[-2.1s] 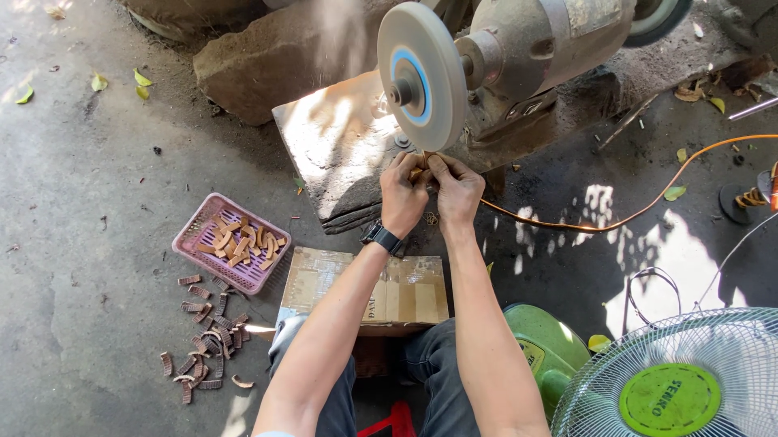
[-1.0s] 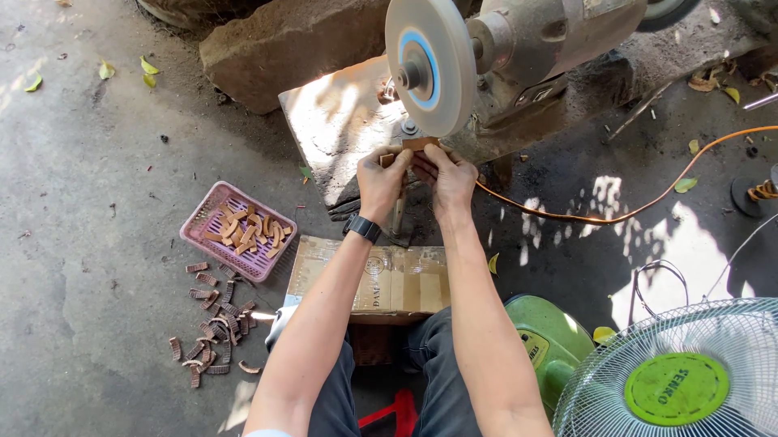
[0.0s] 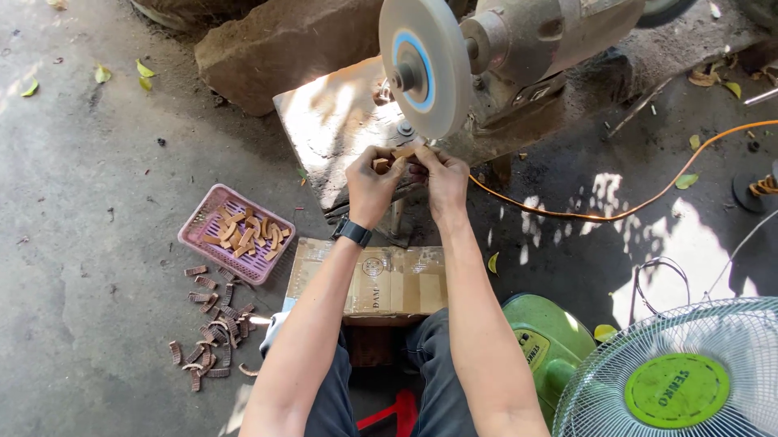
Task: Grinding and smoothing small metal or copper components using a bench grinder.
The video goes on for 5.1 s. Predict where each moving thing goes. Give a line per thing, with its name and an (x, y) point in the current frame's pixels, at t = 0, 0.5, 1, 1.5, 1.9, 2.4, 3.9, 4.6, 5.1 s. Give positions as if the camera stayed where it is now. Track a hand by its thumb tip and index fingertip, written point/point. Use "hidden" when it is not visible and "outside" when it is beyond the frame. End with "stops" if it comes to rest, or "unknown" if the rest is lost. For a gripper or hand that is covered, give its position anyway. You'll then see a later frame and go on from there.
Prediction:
curved copper-brown piece: (406, 152) (420, 147) (413, 149) (412, 153) (419, 160) (426, 148) (419, 152) (429, 150) (437, 159)
curved copper-brown piece: (381, 165) (381, 164) (382, 164) (383, 163) (385, 169) hidden (390, 159) (399, 161) (404, 177)
left hand: (401, 157)/(394, 150) (419, 154)/(412, 154) (414, 155)/(408, 156) (412, 158)/(405, 160) (413, 169)/(403, 150) (415, 152)/(414, 152) (421, 153)/(413, 156) (430, 156)/(419, 159) (429, 176)/(419, 168)
right hand: (420, 147)/(414, 150) (431, 157)/(427, 136) (423, 158)/(416, 141) (422, 158)/(414, 145) (422, 160)/(416, 148) (437, 153)/(438, 145) (432, 157)/(424, 145) (441, 160)/(436, 138) (444, 157)/(441, 152)

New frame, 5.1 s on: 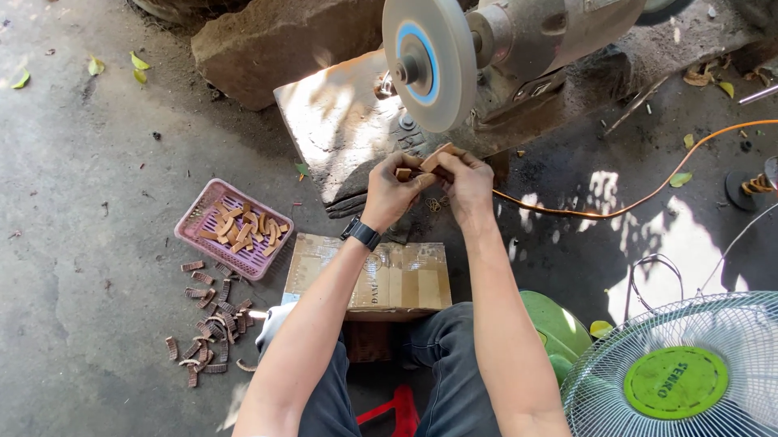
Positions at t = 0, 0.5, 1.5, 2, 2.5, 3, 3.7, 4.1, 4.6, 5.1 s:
curved copper-brown piece: (438, 157) (459, 168) (462, 159) (452, 160) (450, 160) (450, 160) (451, 161) stops
curved copper-brown piece: (404, 174) (419, 177) (430, 145) (423, 142) (420, 141) (422, 141) stops
left hand: (430, 173)/(419, 165) (413, 166)/(420, 170) (433, 163)/(426, 159) (422, 163)/(415, 161) (417, 165)/(413, 161) (414, 165)/(414, 160) (417, 165)/(415, 160) (419, 165)/(416, 160) stops
right hand: (444, 154)/(442, 149) (432, 165)/(428, 168) (436, 147)/(435, 142) (427, 146)/(427, 140) (425, 146)/(424, 142) (425, 147)/(424, 144) (425, 147)/(425, 146) (427, 147)/(426, 146) stops

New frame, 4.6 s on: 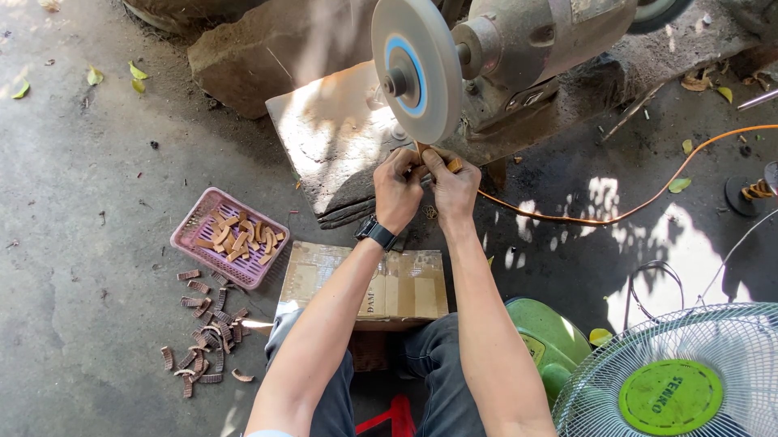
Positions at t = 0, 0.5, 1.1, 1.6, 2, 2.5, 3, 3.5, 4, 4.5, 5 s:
left hand: (419, 169)/(417, 164) (423, 167)/(420, 163) (422, 168)/(419, 165) (424, 168)/(421, 165) (424, 169)/(423, 164) (422, 169)/(419, 164) (420, 173)/(402, 157) (415, 147)/(414, 146) (417, 147)/(414, 150) (420, 164)/(409, 159) (421, 154)/(409, 157)

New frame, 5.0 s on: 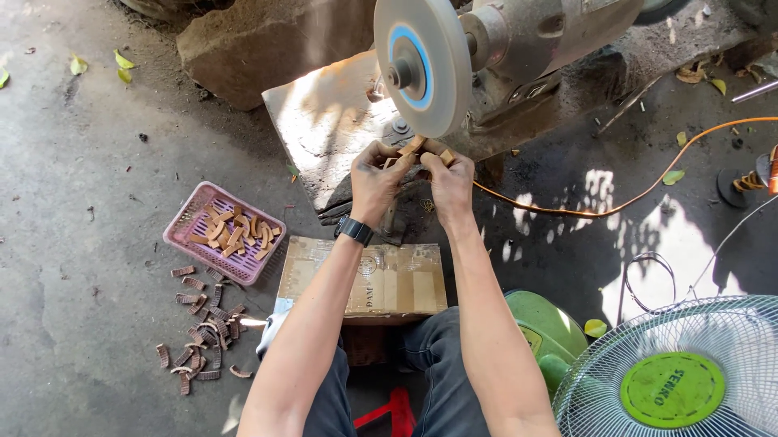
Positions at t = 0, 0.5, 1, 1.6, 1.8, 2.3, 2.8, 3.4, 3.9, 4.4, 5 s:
curved copper-brown piece: (446, 157) (443, 160) (452, 162) (426, 167) (449, 161) (460, 159) (461, 163) (460, 165) (455, 167) (439, 170) (430, 182)
curved copper-brown piece: (411, 146) (411, 147) (419, 150) (403, 160) (412, 152) (418, 146) (421, 155) (420, 157) (417, 159) (416, 172) (396, 188)
left hand: (412, 155)/(399, 158) (411, 153)/(401, 156) (420, 153)/(409, 156) (392, 170)/(389, 160) (401, 157)/(399, 154) (417, 149)/(413, 155) (421, 162)/(415, 164) (425, 159)/(418, 161) (418, 165)/(410, 168) (406, 192)/(396, 180) (386, 177)/(399, 189)
right hand: (424, 154)/(418, 141) (423, 157)/(418, 141) (430, 154)/(426, 138) (406, 169)/(400, 157) (421, 159)/(421, 153) (435, 146)/(436, 143) (436, 158)/(430, 151) (434, 161)/(428, 146) (430, 165)/(424, 149) (417, 165)/(414, 169) (404, 185)/(401, 181)

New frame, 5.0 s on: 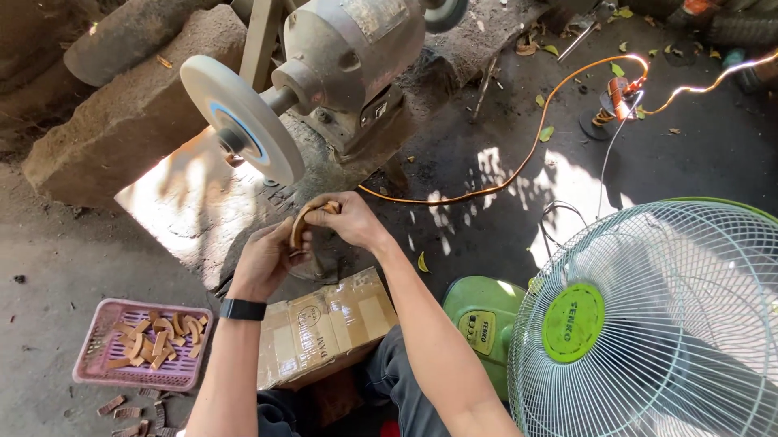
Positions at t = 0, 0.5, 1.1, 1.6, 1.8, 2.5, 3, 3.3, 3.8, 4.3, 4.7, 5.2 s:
curved copper-brown piece: (332, 208) (355, 186) (356, 182) (354, 183) (355, 182) (356, 180) (357, 179) (357, 180) (361, 179) (362, 176) (351, 186) (364, 184)
curved copper-brown piece: (301, 222) (350, 190) (351, 184) (349, 186) (350, 183) (352, 181) (353, 180) (354, 181) (358, 180) (359, 177) (347, 187) (359, 185)
curved copper-brown piece: hidden (320, 190) (323, 180) (322, 180) (322, 178) (323, 178) (324, 177) (326, 178) (331, 178) (331, 176) (321, 183) (331, 193)
left hand: (286, 216)/(305, 223) (326, 206)/(321, 197) (330, 191)/(322, 193) (327, 193)/(322, 191) (326, 192)/(322, 189) (327, 191)/(322, 188) (329, 190)/(325, 187) (331, 191)/(326, 187) (334, 190)/(331, 185) (335, 188)/(330, 184) (325, 200)/(318, 195) (338, 203)/(326, 202)
right hand: (307, 218)/(305, 214) (326, 191)/(326, 186) (328, 179)/(328, 175) (328, 179)/(327, 174) (329, 177)/(328, 176) (332, 175)/(331, 174) (332, 174)/(333, 173) (333, 174)/(332, 173) (335, 172)/(335, 172) (338, 169)/(336, 168) (326, 181)/(325, 182) (340, 184)/(338, 186)

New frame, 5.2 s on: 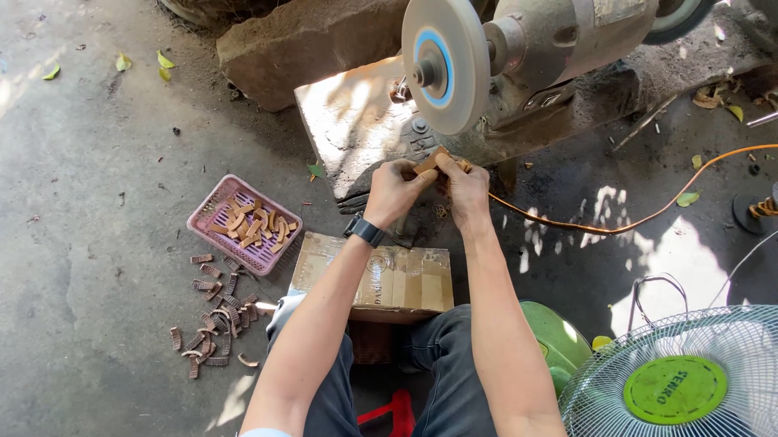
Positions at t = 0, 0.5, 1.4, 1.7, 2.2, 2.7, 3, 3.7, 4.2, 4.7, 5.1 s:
curved copper-brown piece: (464, 165) (472, 157) (458, 158) (471, 152) (467, 155) (466, 162) (478, 157) (447, 164) (439, 180) (470, 169) (462, 158)
curved copper-brown piece: (459, 164) (467, 154) (453, 156) (468, 151) (463, 155) (462, 162) (474, 157) (442, 163) (435, 179) (464, 167) (456, 156)
curved copper-brown piece: (429, 163) (429, 142) (419, 151) (435, 144) (434, 145) (437, 149) (445, 145) (417, 150) (416, 173) (437, 152) (424, 142)
left hand: (433, 175)/(420, 170) (421, 146)/(421, 143) (413, 160)/(404, 152) (435, 148)/(429, 152) (434, 151)/(426, 153) (434, 162)/(426, 160) (448, 151)/(439, 153) (412, 163)/(403, 163) (410, 175)/(408, 171) (424, 155)/(420, 158) (418, 151)/(413, 156)
right hand: (442, 157)/(437, 158) (444, 142)/(446, 139) (432, 146)/(427, 147) (447, 149)/(442, 136) (443, 153)/(439, 139) (442, 158)/(441, 144) (456, 149)/(454, 136) (423, 156)/(419, 152) (417, 180)/(412, 170) (444, 154)/(442, 152) (438, 144)/(437, 145)

